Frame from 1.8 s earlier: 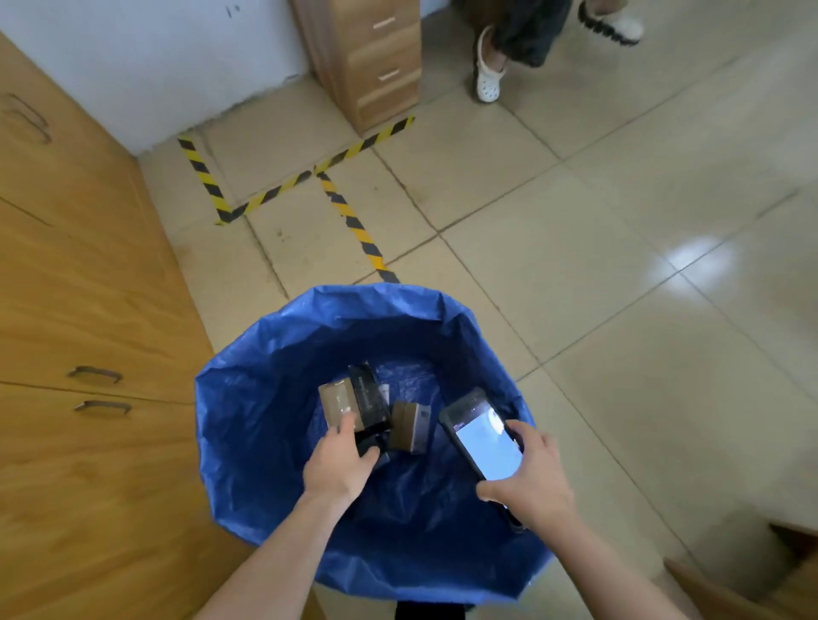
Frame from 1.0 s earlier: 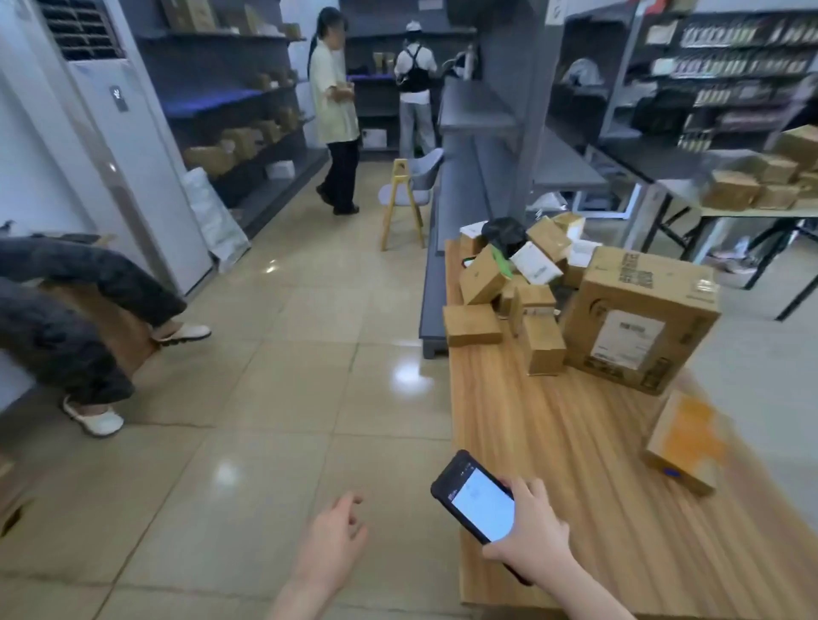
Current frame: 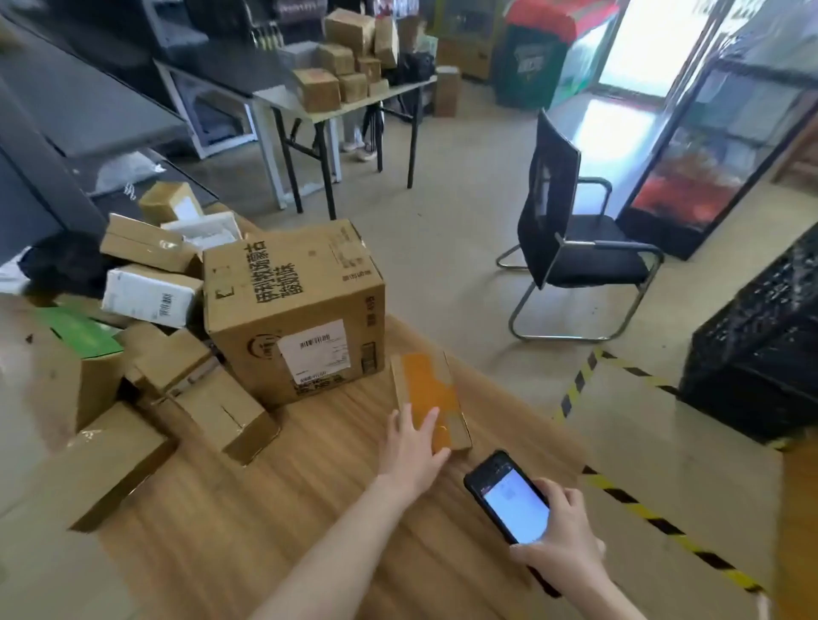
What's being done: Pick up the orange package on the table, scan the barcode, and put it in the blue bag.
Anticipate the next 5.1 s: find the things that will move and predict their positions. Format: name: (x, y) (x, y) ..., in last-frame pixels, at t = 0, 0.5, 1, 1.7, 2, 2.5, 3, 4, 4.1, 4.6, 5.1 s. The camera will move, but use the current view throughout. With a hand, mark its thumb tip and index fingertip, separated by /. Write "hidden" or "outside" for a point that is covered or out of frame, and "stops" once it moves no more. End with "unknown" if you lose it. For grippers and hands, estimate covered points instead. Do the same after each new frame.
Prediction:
black handheld barcode scanner: (511, 505) (532, 539) (479, 544) (468, 586) (451, 581) (438, 576) (386, 612) hidden hidden hidden outside
flat package with orange tape: (429, 398) (417, 406) (356, 474) (345, 532) (341, 520) (335, 510) (258, 600) hidden hidden outside outside
left hand: (449, 444)/(431, 403) (456, 487)/(455, 436) (367, 538)/(338, 498) (383, 612)/(288, 557) (346, 611)/(276, 541) (334, 600)/(281, 520) outside unknown
right hand: (504, 543)/(535, 476) (526, 585)/(552, 518) (487, 597)/(496, 509) outside/(477, 536) outside/(466, 537) outside/(456, 536) outside/(399, 573) unknown

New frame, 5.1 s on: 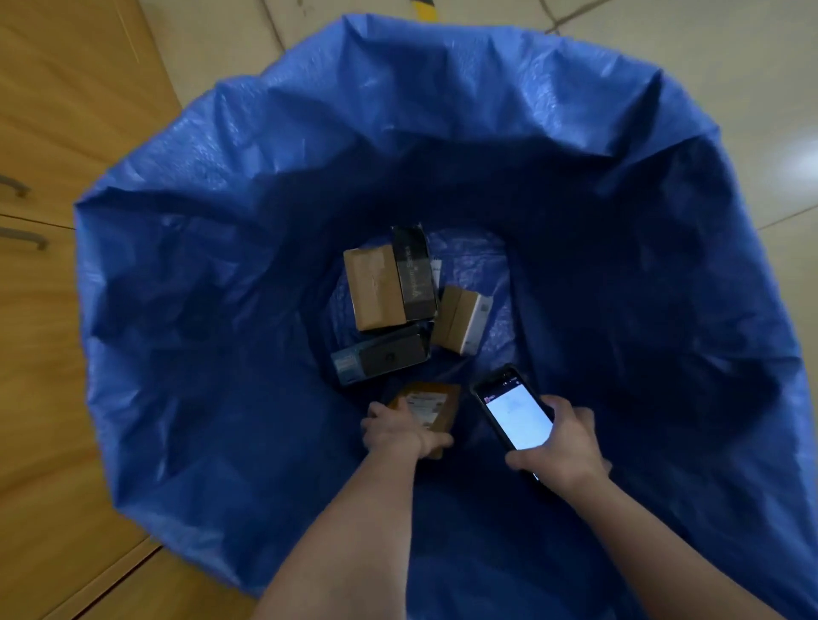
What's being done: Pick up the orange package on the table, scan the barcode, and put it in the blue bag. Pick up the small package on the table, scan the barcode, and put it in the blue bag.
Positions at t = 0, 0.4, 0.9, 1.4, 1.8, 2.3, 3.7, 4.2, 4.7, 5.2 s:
black handheld barcode scanner: (516, 414) (508, 417) (552, 439) hidden hidden hidden hidden hidden hidden hidden
flat package with orange tape: (426, 410) (425, 390) (440, 409) stops
left hand: (454, 439)/(399, 401) (452, 429)/(400, 395) (466, 449)/(423, 404) outside unknown
right hand: (504, 460)/(539, 397) (497, 459)/(528, 402) (538, 507)/(582, 413) unknown

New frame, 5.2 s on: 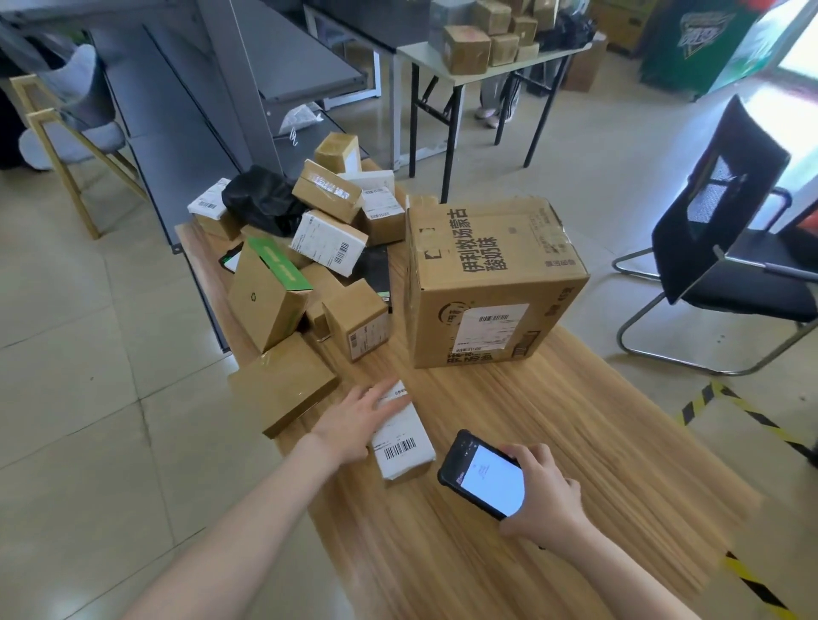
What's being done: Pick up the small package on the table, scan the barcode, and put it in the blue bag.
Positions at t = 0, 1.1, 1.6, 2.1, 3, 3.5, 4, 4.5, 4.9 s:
black handheld barcode scanner: (487, 478) (511, 458) (522, 487) outside outside outside outside outside outside
small oblong box with white label: (399, 435) (405, 411) (396, 440) outside hidden hidden outside outside outside
left hand: (366, 442)/(408, 390) (386, 431)/(399, 379) (381, 471)/(384, 412) outside unknown
right hand: (495, 526)/(500, 443) (522, 498)/(527, 419) (541, 532)/(540, 447) outside/(520, 596) outside unknown

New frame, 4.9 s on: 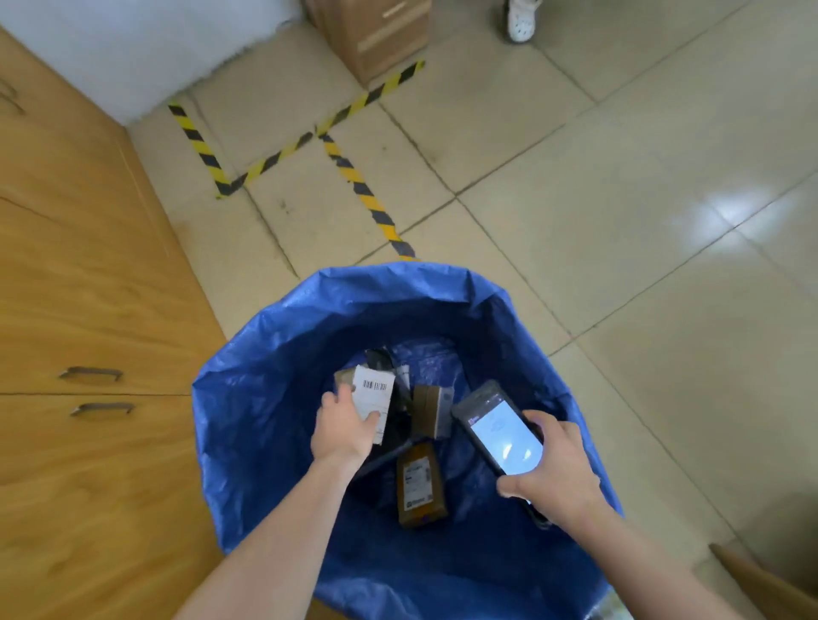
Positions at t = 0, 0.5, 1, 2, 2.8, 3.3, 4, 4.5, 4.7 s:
black handheld barcode scanner: (501, 435) outside hidden hidden hidden hidden hidden hidden hidden
left hand: (373, 410)/(350, 388) (639, 453)/(636, 411) outside unknown
right hand: (498, 486)/(520, 413) outside unknown

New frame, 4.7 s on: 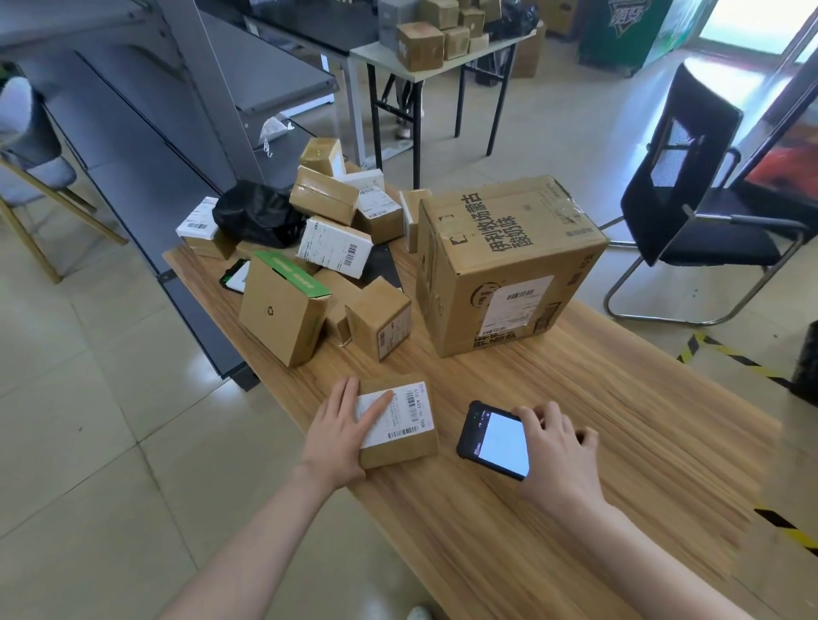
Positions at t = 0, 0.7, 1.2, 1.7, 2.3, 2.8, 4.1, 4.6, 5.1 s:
black handheld barcode scanner: (500, 442) (516, 453) outside outside hidden outside outside outside outside
small flat brown cardboard box: (394, 423) (406, 444) outside hidden hidden hidden outside outside outside
left hand: (370, 463)/(385, 386) (392, 499)/(385, 409) outside unknown
right hand: (530, 472)/(516, 406) (544, 486)/(533, 412) outside/(501, 577) outside unknown

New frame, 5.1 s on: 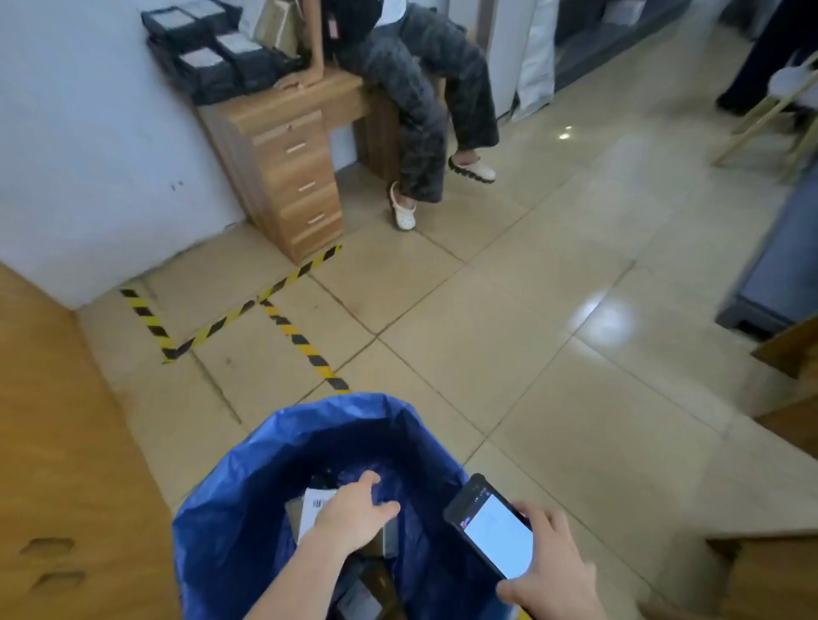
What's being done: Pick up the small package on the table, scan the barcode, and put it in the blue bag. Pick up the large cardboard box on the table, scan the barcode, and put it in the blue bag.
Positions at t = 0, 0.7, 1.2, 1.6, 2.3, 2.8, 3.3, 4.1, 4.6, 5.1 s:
black handheld barcode scanner: (493, 531) outside outside outside outside outside outside outside outside outside
left hand: (397, 503)/(379, 487) (800, 419)/(776, 373) outside unknown
right hand: (502, 588)/(503, 499) outside outside unknown

